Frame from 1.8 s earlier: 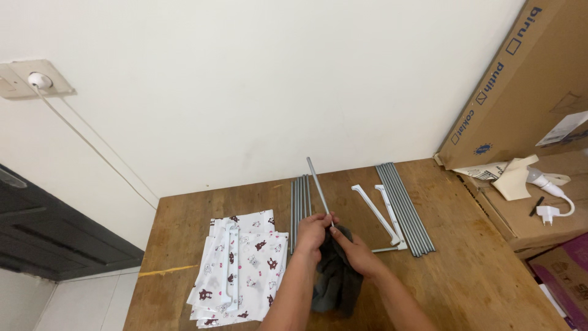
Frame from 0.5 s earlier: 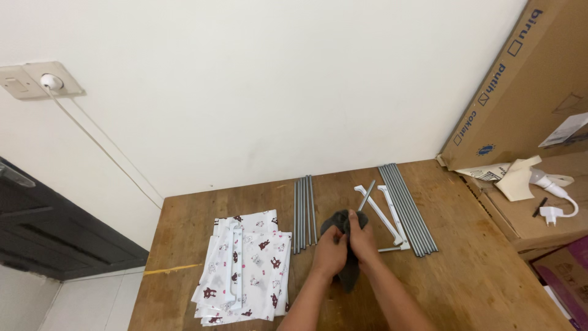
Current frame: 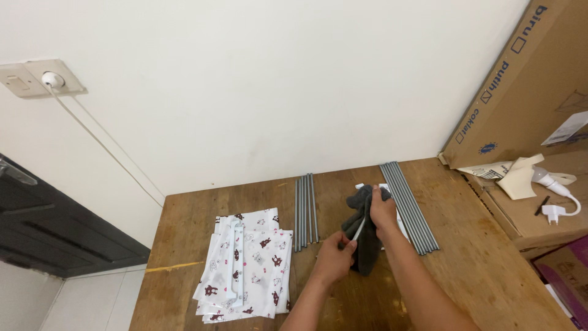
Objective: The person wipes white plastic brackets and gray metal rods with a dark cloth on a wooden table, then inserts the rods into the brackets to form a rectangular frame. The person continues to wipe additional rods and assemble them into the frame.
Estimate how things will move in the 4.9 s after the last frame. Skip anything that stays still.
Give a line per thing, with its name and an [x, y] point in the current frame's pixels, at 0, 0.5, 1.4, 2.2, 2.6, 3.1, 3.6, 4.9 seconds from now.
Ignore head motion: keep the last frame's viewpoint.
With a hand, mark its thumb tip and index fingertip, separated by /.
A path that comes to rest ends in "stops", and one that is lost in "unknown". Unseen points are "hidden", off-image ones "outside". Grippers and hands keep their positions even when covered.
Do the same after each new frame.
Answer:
dark gray cloth: [363, 230] [339, 230] [358, 235] [350, 257] [340, 267] [338, 270] [346, 259] [349, 274]
gray metal rod: [362, 225] [356, 225] [359, 232] [356, 231] [325, 212] [311, 194] [346, 219] [343, 233]
left hand: [355, 241]/[348, 249] [354, 233]/[357, 238] [360, 236]/[361, 246] [342, 203]/[347, 210] [317, 196]/[324, 203] [313, 196]/[321, 198] [344, 241]/[348, 233] [342, 249]/[344, 245]
right hand: [377, 185]/[370, 196] [358, 194]/[359, 205] [358, 200]/[358, 206] [349, 208]/[343, 221] [339, 223]/[331, 238] [333, 230]/[329, 242] [350, 207]/[342, 213] [352, 224]/[345, 235]

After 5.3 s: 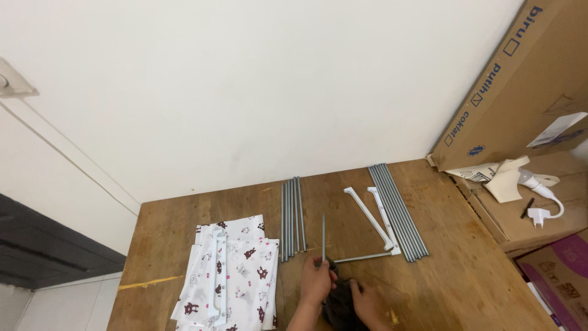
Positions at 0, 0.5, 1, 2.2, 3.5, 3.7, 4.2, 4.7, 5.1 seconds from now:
dark gray cloth: [340, 302] [353, 283] stops
gray metal rod: [323, 250] [323, 251] [322, 236] [327, 192] [306, 202] [299, 201] [304, 209] [340, 201] [357, 199]
gray metal rod: [354, 259] [354, 259] [354, 259] [366, 190] [396, 311] [408, 310] [394, 308] [394, 299] [384, 288]
white plastic bracket: [385, 220] [380, 207] [389, 203] [402, 161] [392, 228] [396, 227] [391, 233] [415, 239] [421, 241]
white plastic bracket: [368, 217] [368, 217] [358, 204] [356, 209] stops
left hand: [325, 262]/[325, 261] [322, 268]/[323, 266] [322, 254]/[321, 250] [315, 205]/[309, 209] [305, 204]/[303, 204] [300, 203]/[298, 202] [307, 213]/[306, 211] [341, 259]/[320, 229] [351, 291]/[350, 283]
right hand: [351, 281]/[354, 282] [377, 246]/[383, 230] [364, 232]/[372, 223] [397, 167]/[406, 154] [377, 207]/[378, 182] [375, 210]/[373, 186] [374, 213]/[370, 192] [401, 213]/[401, 197] [412, 219]/[415, 205]

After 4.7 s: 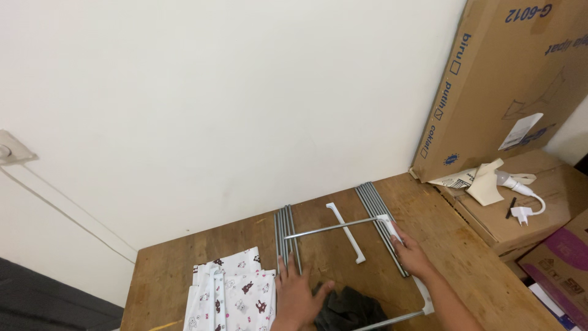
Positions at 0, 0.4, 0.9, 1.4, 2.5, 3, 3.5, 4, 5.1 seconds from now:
dark gray cloth: [353, 311] [353, 311] [353, 311] [353, 311] [353, 311] [353, 311] [353, 311] [353, 311] [347, 327]
gray metal rod: [332, 227] [349, 223] [351, 209] [345, 205] [342, 212] stops
gray metal rod: [386, 323] [379, 311] [380, 280] [372, 268] [378, 275] stops
gray metal rod: [296, 239] [296, 239] [296, 239] [296, 239] [296, 239] [296, 239] [296, 239] [293, 240] [307, 258]
white plastic bracket: [406, 259] [413, 262] [406, 233] [400, 228] stops
white plastic bracket: [346, 233] [346, 233] [346, 233] [346, 233] [315, 243] [303, 254] stops
left hand: [331, 285]/[310, 256] [347, 319]/[346, 310] [362, 289]/[360, 285] [359, 286]/[357, 270] [336, 291]/[337, 277] [318, 310]/[315, 301] [310, 299]/[301, 284] [298, 283]/[302, 279] [314, 292]/[315, 300]
right hand: [389, 234]/[387, 218] [402, 239]/[404, 224] [406, 257]/[421, 244] [378, 260]/[379, 250] [330, 270]/[325, 275] [333, 289]/[337, 287] [320, 293]/[322, 285] [302, 280]/[312, 281] outside/[359, 315]

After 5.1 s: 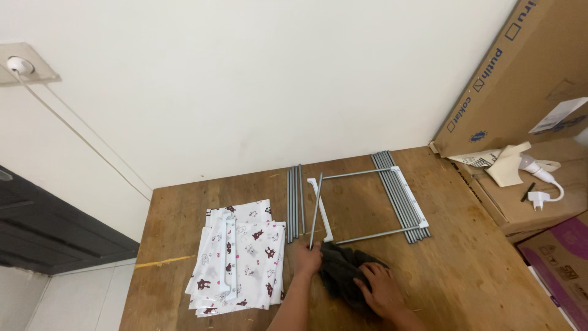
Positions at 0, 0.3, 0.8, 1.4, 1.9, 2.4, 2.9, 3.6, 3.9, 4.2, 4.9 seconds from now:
dark gray cloth: [349, 274] [356, 260] [344, 230] [354, 216] [340, 201] [359, 211] [353, 230] [383, 202] [375, 212] [356, 235] [356, 221]
gray metal rod: [316, 211] [328, 199] [323, 170] [329, 168] [336, 172] [358, 214] [354, 193] [349, 191] [352, 196] [361, 199] [366, 195]
left hand: [318, 243]/[318, 250] [330, 230]/[330, 239] [329, 208]/[340, 207] [324, 205]/[331, 222] [331, 202]/[335, 227] [351, 229]/[346, 258] [348, 211]/[348, 234] [342, 208]/[352, 228] [345, 213]/[353, 211] [357, 217]/[363, 210] [359, 210]/[366, 227]
right hand: [356, 281]/[361, 266] [364, 231]/[365, 234] [340, 218]/[344, 204] [384, 180]/[376, 186] [361, 169]/[353, 166] [375, 154]/[364, 164] [351, 178]/[349, 196] [404, 155]/[392, 169] [391, 162]/[379, 178] [360, 181]/[356, 197] [374, 173]/[362, 186]

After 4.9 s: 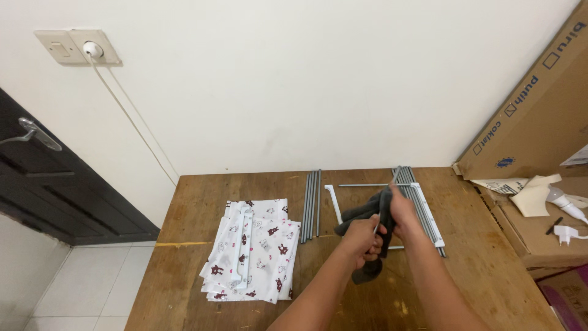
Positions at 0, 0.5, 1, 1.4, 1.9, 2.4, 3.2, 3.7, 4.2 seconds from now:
dark gray cloth: [372, 225] [382, 222] [371, 235] [374, 234] [374, 240] [369, 243] [382, 226] [378, 229] [371, 251]
gray metal rod: [384, 204] [385, 226] [384, 205] [381, 209] [379, 216] [373, 211] [383, 223] [386, 225] [380, 205]
left hand: [376, 216]/[381, 233] [378, 232]/[373, 256] [375, 218]/[373, 238] [373, 225]/[374, 247] [372, 228]/[371, 249] [367, 225]/[368, 244] [377, 231]/[373, 252] [380, 235]/[378, 259] [374, 215]/[372, 238]
right hand: [394, 184]/[381, 195] [406, 180]/[394, 193] [381, 195]/[376, 213] [381, 191]/[380, 207] [377, 195]/[375, 211] [370, 196]/[367, 216] [396, 184]/[391, 200] [393, 186]/[391, 202] [378, 197]/[376, 217]

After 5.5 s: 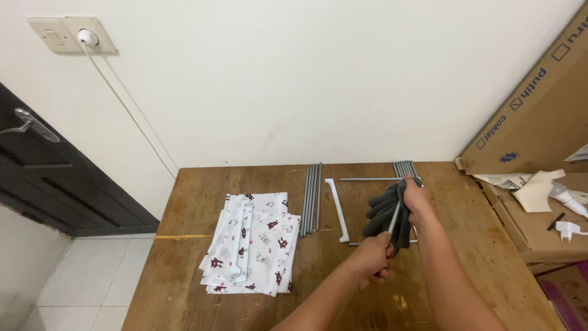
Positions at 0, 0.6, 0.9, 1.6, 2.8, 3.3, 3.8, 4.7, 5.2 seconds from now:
dark gray cloth: [390, 215] [378, 242] [358, 248] [360, 266] [380, 214] [368, 218] [355, 231] [379, 250] [399, 220]
gray metal rod: [394, 219] [385, 207] [363, 218] [348, 204] [380, 226] [380, 225] [376, 220] [383, 221] [389, 225]
left hand: [388, 233]/[386, 254] [362, 212]/[365, 228] [349, 194]/[362, 197] [345, 200]/[358, 205] [377, 225]/[386, 226] [379, 221]/[376, 243] [375, 215]/[375, 235] [382, 218]/[383, 239] [383, 224]/[380, 244]
right hand: [409, 171]/[397, 184] [380, 190]/[376, 210] [357, 199]/[350, 210] [352, 208]/[346, 220] [403, 176]/[391, 188] [400, 178]/[386, 190] [379, 192]/[373, 209] [382, 194]/[380, 216] [426, 173]/[408, 183]

